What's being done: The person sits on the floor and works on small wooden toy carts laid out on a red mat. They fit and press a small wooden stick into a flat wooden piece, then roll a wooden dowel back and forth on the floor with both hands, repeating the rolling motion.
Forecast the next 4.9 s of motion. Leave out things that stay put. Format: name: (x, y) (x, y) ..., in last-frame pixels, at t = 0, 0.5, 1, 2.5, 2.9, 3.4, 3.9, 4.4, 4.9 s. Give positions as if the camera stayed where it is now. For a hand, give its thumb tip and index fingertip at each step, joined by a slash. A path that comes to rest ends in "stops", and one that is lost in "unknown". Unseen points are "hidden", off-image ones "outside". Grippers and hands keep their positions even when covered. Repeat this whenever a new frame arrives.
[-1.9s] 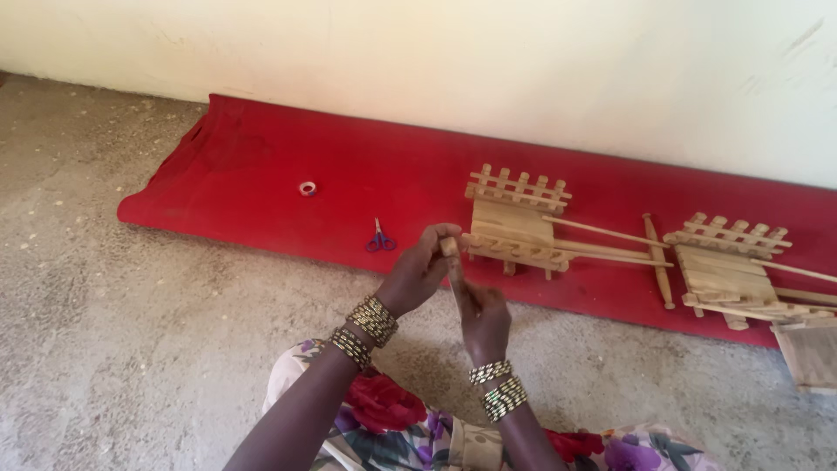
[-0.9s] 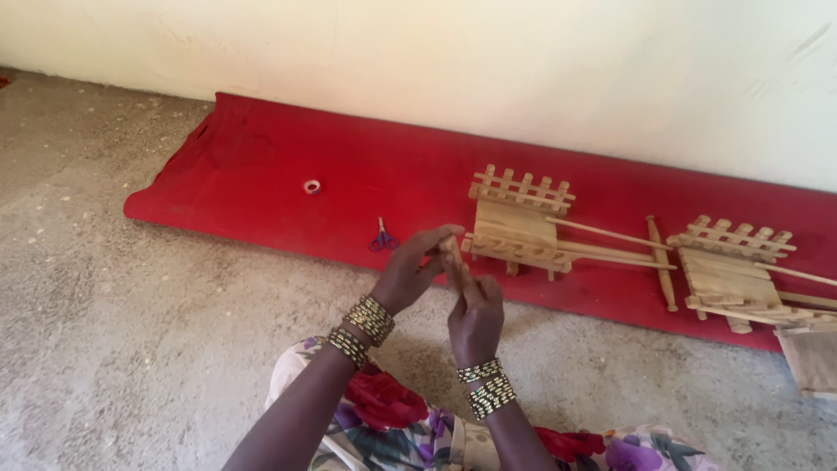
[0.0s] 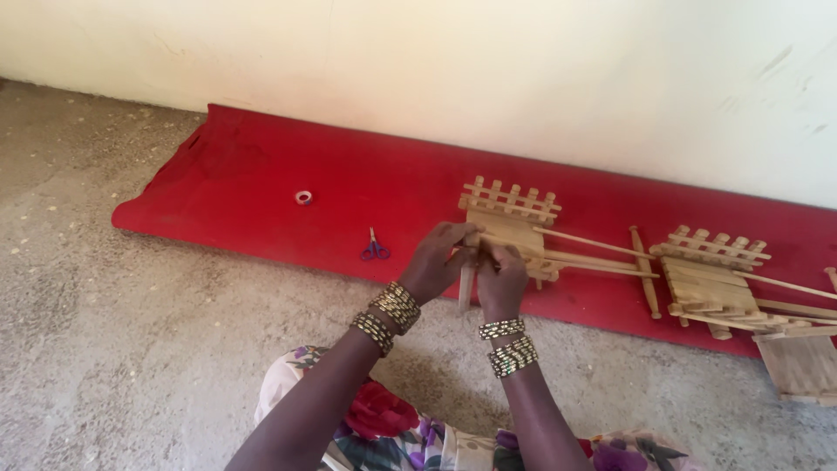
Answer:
long wooden stick: (468, 271) (465, 277) (456, 261) (452, 273) (456, 265) (450, 263) (445, 270) (440, 274) (454, 277)
left hand: (469, 251)/(477, 225) (462, 250)/(462, 226) (447, 242)/(449, 220) (435, 246)/(443, 224) (446, 246)/(445, 225) (447, 250)/(443, 223) (432, 251)/(437, 230) (419, 249)/(423, 230) (436, 246)/(446, 224)
right hand: (484, 254)/(481, 243) (476, 267)/(476, 257) (464, 245)/(462, 228) (463, 308)/(466, 306) (456, 255)/(459, 242) (456, 264)/(457, 251) (458, 270)/(457, 258) (464, 303)/(460, 290) (467, 292)/(461, 286)

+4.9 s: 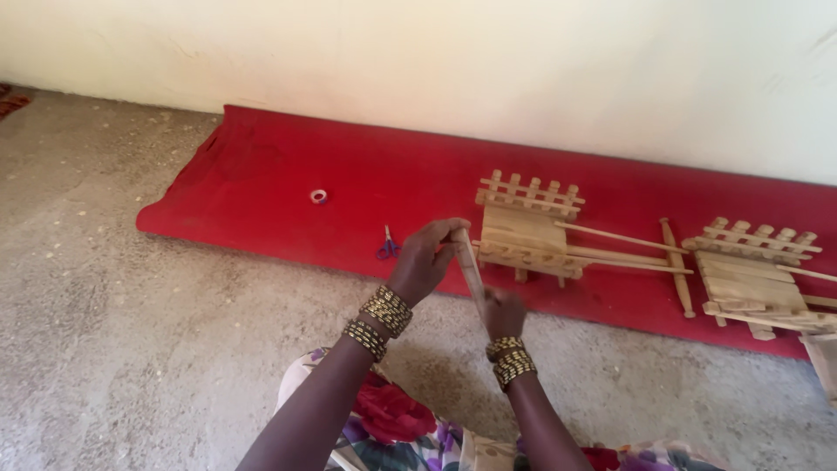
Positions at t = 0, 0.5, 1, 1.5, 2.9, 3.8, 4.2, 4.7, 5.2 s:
long wooden stick: (472, 275) (455, 274) (474, 280) (463, 273) (488, 290) (475, 278) (464, 275) (472, 280) (465, 278)
left hand: (453, 244)/(462, 222) (438, 241)/(434, 225) (465, 256)/(472, 232) (450, 254)/(454, 228) (497, 264)/(491, 242) (468, 258)/(461, 238) (455, 254)/(457, 227) (463, 254)/(465, 228) (461, 247)/(461, 218)
right hand: (486, 289)/(480, 282) (479, 298)/(475, 288) (477, 271)/(481, 262) (482, 299)/(479, 286) (491, 264)/(488, 249) (483, 305)/(484, 275) (470, 308)/(478, 272) (481, 324)/(478, 306) (473, 314)/(472, 290)

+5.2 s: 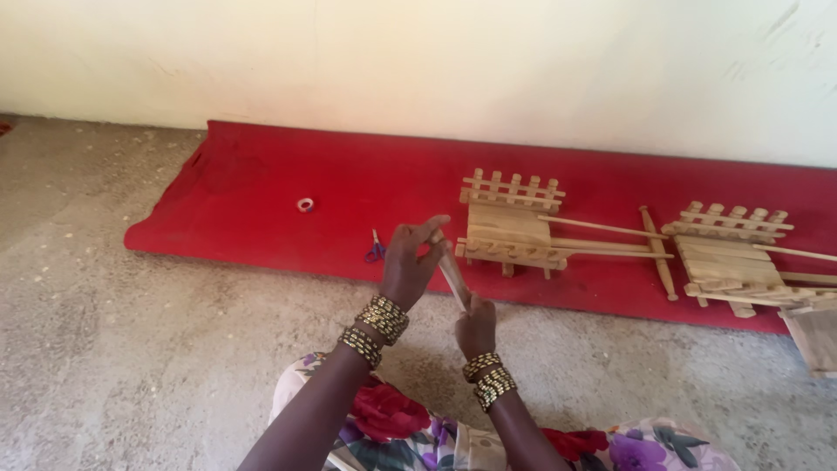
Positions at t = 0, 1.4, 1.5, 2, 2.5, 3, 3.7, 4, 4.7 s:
left hand: (447, 245)/(445, 217) (422, 243)/(411, 220) (424, 244)/(417, 219) (429, 252)/(432, 236) (432, 251)/(434, 230) (435, 252)/(430, 228) (435, 257)/(444, 232) (435, 254)/(440, 230) (454, 254)/(460, 228)
right hand: (465, 312)/(463, 289) (454, 327)/(465, 295) (462, 328)/(473, 301) (458, 320)/(465, 285) (458, 317)/(463, 291) (448, 317)/(464, 284) (443, 295)/(461, 261) (449, 310)/(468, 277) (460, 287)/(469, 261)

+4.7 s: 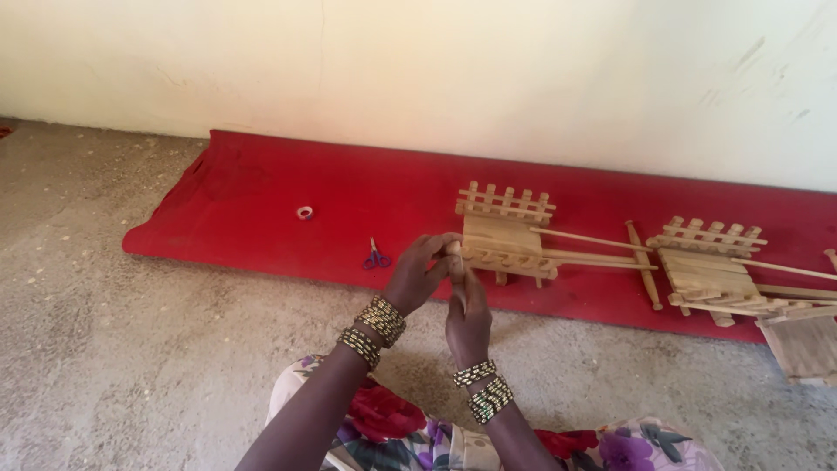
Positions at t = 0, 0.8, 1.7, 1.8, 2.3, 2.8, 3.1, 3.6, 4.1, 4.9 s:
long wooden stick: (459, 284) (466, 303) (463, 287) (461, 287) (457, 286) (461, 288) (453, 281) (456, 287) stops
left hand: (450, 262)/(456, 237) (465, 275)/(461, 255) (460, 262)/(456, 246) (454, 262)/(450, 247) (443, 265)/(447, 242) (441, 260)/(447, 238) (438, 260)/(441, 239) (434, 252)/(436, 229) (438, 260)/(442, 242) (434, 259)/(438, 242)
right hand: (455, 294)/(464, 269) (462, 264)/(459, 252) (471, 279)/(473, 263) (469, 286)/(471, 273) (468, 297)/(467, 271) (472, 322)/(470, 309) (446, 299)/(459, 263) (468, 333)/(477, 312) (450, 298)/(457, 266) (450, 319)/(465, 281)

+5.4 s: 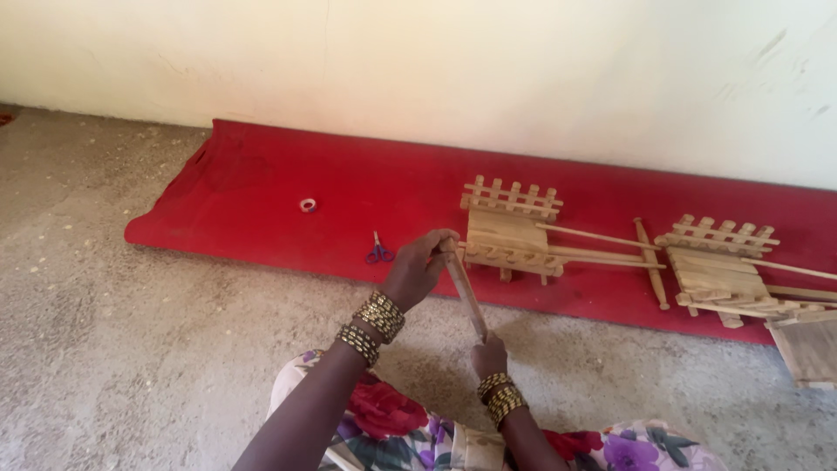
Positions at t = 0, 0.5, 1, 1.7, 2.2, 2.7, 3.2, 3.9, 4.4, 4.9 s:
left hand: (447, 255)/(452, 234) (447, 253)/(449, 228) (448, 257)/(442, 238) (448, 260)/(453, 236) (437, 259)/(444, 236) (452, 261)/(459, 237) (452, 262)/(458, 238) (443, 259)/(449, 235) (450, 257)/(450, 235) (430, 260)/(439, 238)
right hand: (475, 335)/(485, 319) (446, 302)/(462, 264) (443, 308)/(466, 272) (442, 297)/(465, 259) (469, 340)/(485, 311) (487, 325)/(487, 316) (469, 275)/(469, 252) (490, 328)/(484, 325) (463, 275)/(467, 256) (477, 301)/(477, 288)

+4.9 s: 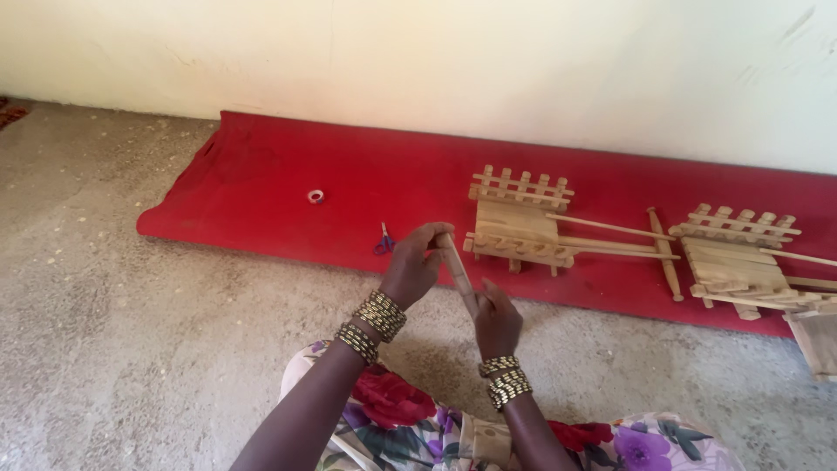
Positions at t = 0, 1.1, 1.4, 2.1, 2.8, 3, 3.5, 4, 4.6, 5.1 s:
long wooden stick: (464, 284) (462, 269) (461, 285) (476, 288) (469, 288) (470, 290) (470, 289) (476, 298) (473, 291) (471, 287)
left hand: (438, 251)/(447, 228) (455, 252)/(451, 232) (440, 249)/(438, 231) (463, 253)/(465, 231) (463, 250)/(466, 228) (458, 249)/(456, 232) (459, 256)/(461, 232) (475, 259)/(483, 235) (468, 255)/(464, 233) (466, 256)/(463, 235)
right hand: (486, 292)/(486, 279) (466, 253)/(488, 222) (487, 316)/(504, 290) (476, 272)/(482, 267) (476, 281)/(485, 273) (483, 293)/(485, 281) (473, 268)/(477, 259) (490, 263)/(487, 249) (493, 298)/(488, 287) (482, 282)/(482, 270)

